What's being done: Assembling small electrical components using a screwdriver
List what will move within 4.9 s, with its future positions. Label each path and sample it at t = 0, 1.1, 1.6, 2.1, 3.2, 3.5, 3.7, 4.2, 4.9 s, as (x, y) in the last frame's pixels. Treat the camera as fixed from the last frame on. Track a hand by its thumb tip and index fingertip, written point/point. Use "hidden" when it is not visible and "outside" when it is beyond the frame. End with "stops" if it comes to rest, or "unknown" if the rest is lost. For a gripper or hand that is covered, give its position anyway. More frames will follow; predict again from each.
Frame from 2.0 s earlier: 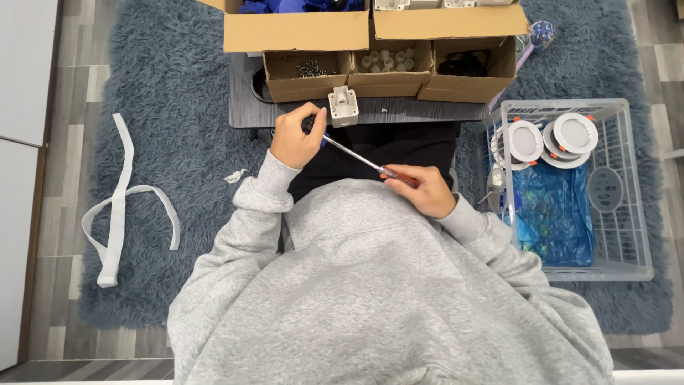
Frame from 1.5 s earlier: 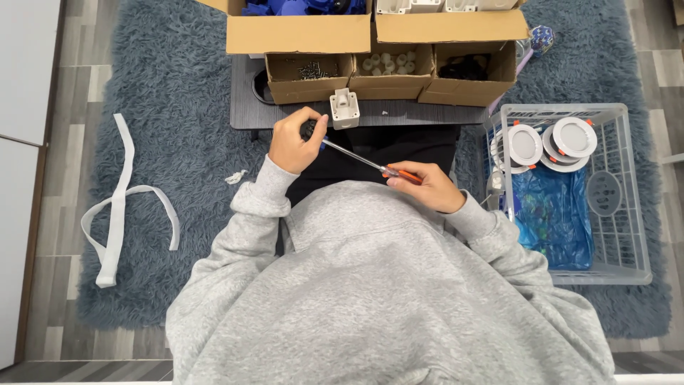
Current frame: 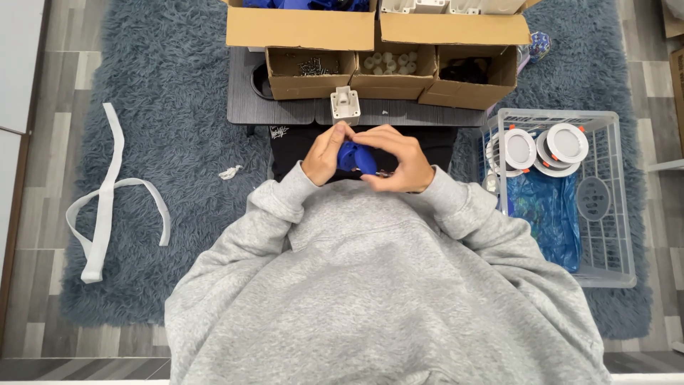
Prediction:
blue and black socket insert: (356, 157) (364, 71) hidden hidden hidden hidden hidden hidden hidden
white square plastic housing: (345, 104) (345, 104) (345, 104) (350, 107) (372, 127) (378, 126) (382, 124) (382, 132) (375, 135)
left hand: (339, 126)/(358, 142) (367, 87)/(369, 49) (320, 46)/(317, 40) (366, 123)/(339, 91) (371, 138)/(368, 108) (375, 147)/(372, 109) (361, 134)/(365, 103) (378, 161)/(369, 110) (374, 155)/(373, 126)
right hand: (359, 176)/(355, 140) (387, 129)/(401, 96) (385, 129)/(396, 101) (375, 139)/(378, 113) (374, 152)/(379, 103) (382, 138)/(381, 108) (384, 144)/(384, 115) (387, 142)/(388, 109) (386, 142)/(382, 115)

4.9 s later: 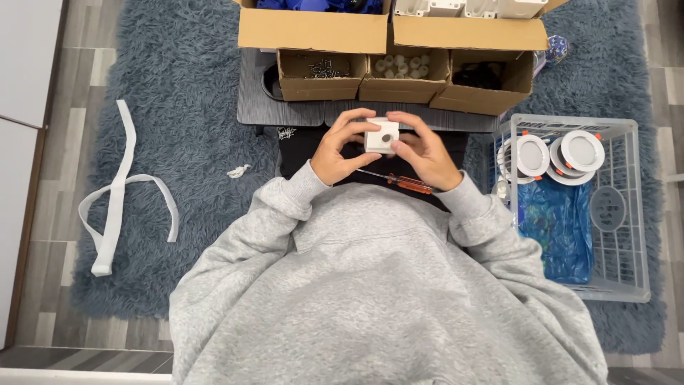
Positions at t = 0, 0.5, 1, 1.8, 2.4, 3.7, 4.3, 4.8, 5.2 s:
white socket housing with blue cover: hidden hidden hidden (506, 202) (537, 139) (358, 93) (361, 99) stops
left hand: (380, 155)/(380, 126) (381, 159)/(387, 149) (378, 168)/(382, 161) (395, 186)/(390, 183) (392, 167)/(391, 158) (357, 101)/(343, 98) (360, 101)/(344, 95) (351, 102)/(355, 97) (363, 100)/(343, 96)

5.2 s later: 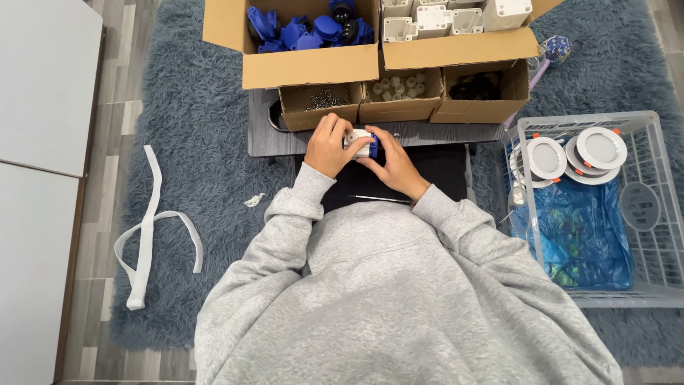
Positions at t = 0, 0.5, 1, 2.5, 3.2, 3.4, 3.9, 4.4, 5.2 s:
orange-handled screwdriver: (394, 200) (394, 200) (394, 200) (389, 201) (423, 165) (426, 157) (422, 159) stops
left hand: (368, 136)/(349, 134) (373, 125)/(358, 127) (402, 103)/(398, 90) (370, 148)/(364, 130) (371, 148)/(365, 129) (370, 149)/(365, 130) stops
right hand: (359, 160)/(366, 128) (358, 161)/(367, 131) (358, 160)/(367, 129) (415, 210)/(411, 206) (465, 168)/(463, 160) (471, 160)/(468, 153) (466, 158)/(460, 155) (451, 169)/(456, 158) (464, 157)/(456, 154)

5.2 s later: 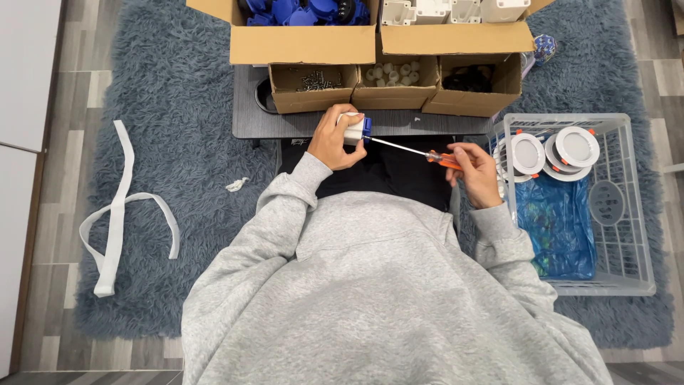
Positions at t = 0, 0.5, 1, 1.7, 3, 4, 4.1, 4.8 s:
orange-handled screwdriver: (423, 153) (423, 151) (425, 150) (427, 146) (426, 145) (431, 144) (432, 144) (437, 141)
left hand: (361, 139)/(361, 117) (361, 140)/(361, 118) (361, 140)/(360, 117) (362, 139)/(361, 117) (363, 138)/(362, 115) (365, 136)/(363, 115) (366, 135)/(362, 113) (374, 123)/(364, 122)
right hand: (459, 150)/(450, 146) (460, 145)/(450, 144) (460, 144)/(449, 142) (454, 150)/(458, 137) (463, 138)/(453, 139) (464, 139)/(458, 136) (462, 145)/(463, 137) (471, 146)/(469, 138)

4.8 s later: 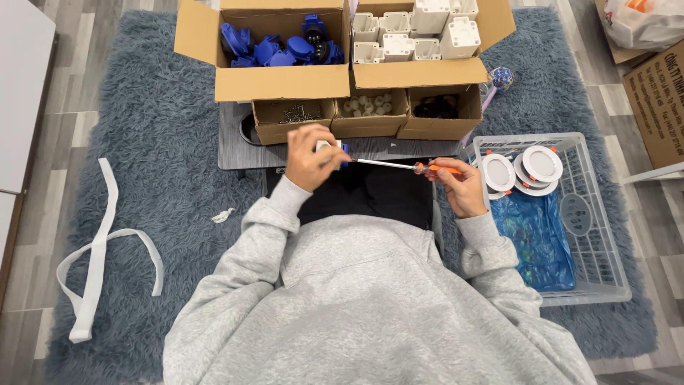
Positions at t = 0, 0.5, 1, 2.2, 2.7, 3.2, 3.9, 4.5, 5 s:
orange-handled screwdriver: (409, 167) (411, 165) (409, 158) (404, 163) (400, 167) stops
left hand: (349, 152)/(340, 151) (298, 104)/(284, 104) (346, 164)/(338, 134) (342, 160)/(340, 152) (342, 159)/(341, 151) (343, 158)/(341, 152) (338, 163)/(340, 153) (336, 165)/(338, 153) (338, 165)/(343, 144)
right hand: (440, 169)/(438, 162) (444, 168)/(441, 160) (442, 165)/(439, 154) (445, 161)/(438, 158) (439, 163)/(432, 160) (437, 161)/(429, 160) (429, 163)/(418, 162) (430, 157)/(415, 162) (423, 168)/(419, 162)

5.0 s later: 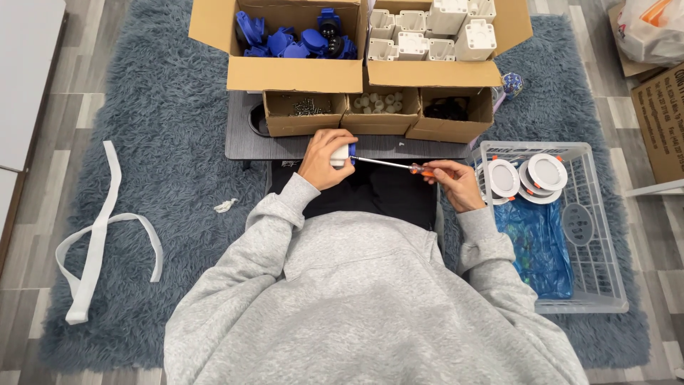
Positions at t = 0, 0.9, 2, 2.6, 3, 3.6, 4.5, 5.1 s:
orange-handled screwdriver: (406, 167) (408, 164) (413, 168) (413, 165) (414, 162) (414, 164) (422, 156) (428, 151)
left hand: (349, 161)/(356, 140) (349, 161)/(355, 142) (351, 160)/(357, 141) (354, 161)/(358, 142) (353, 160)/(358, 142) (353, 160)/(358, 142) (347, 134)/(351, 131) (355, 154)/(346, 134)
right hand: (435, 170)/(431, 163) (435, 160)/(430, 154) (442, 163)/(437, 161) (442, 162)/(442, 150) (441, 158)/(440, 152) (441, 161)/(438, 156) (447, 165)/(451, 158) (462, 159)/(460, 149)

